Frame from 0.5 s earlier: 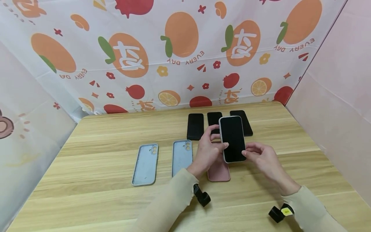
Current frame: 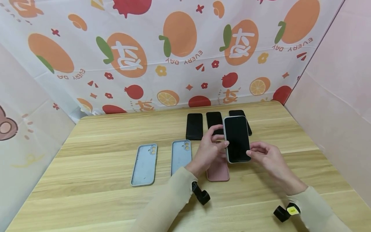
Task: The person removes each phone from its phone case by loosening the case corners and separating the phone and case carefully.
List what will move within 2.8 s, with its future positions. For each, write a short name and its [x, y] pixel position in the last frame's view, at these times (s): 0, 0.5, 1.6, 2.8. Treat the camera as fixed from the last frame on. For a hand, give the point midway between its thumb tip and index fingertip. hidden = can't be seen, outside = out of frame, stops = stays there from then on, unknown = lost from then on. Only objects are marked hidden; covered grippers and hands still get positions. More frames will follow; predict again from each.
black-screen smartphone: [237, 139] [245, 139] [263, 121] [262, 122]
light blue phone case: [235, 140] [235, 140] [247, 152] [252, 157]
left hand: [217, 134] [218, 134] [234, 147] [237, 156]
right hand: [239, 150] [246, 150] [264, 129] [263, 128]

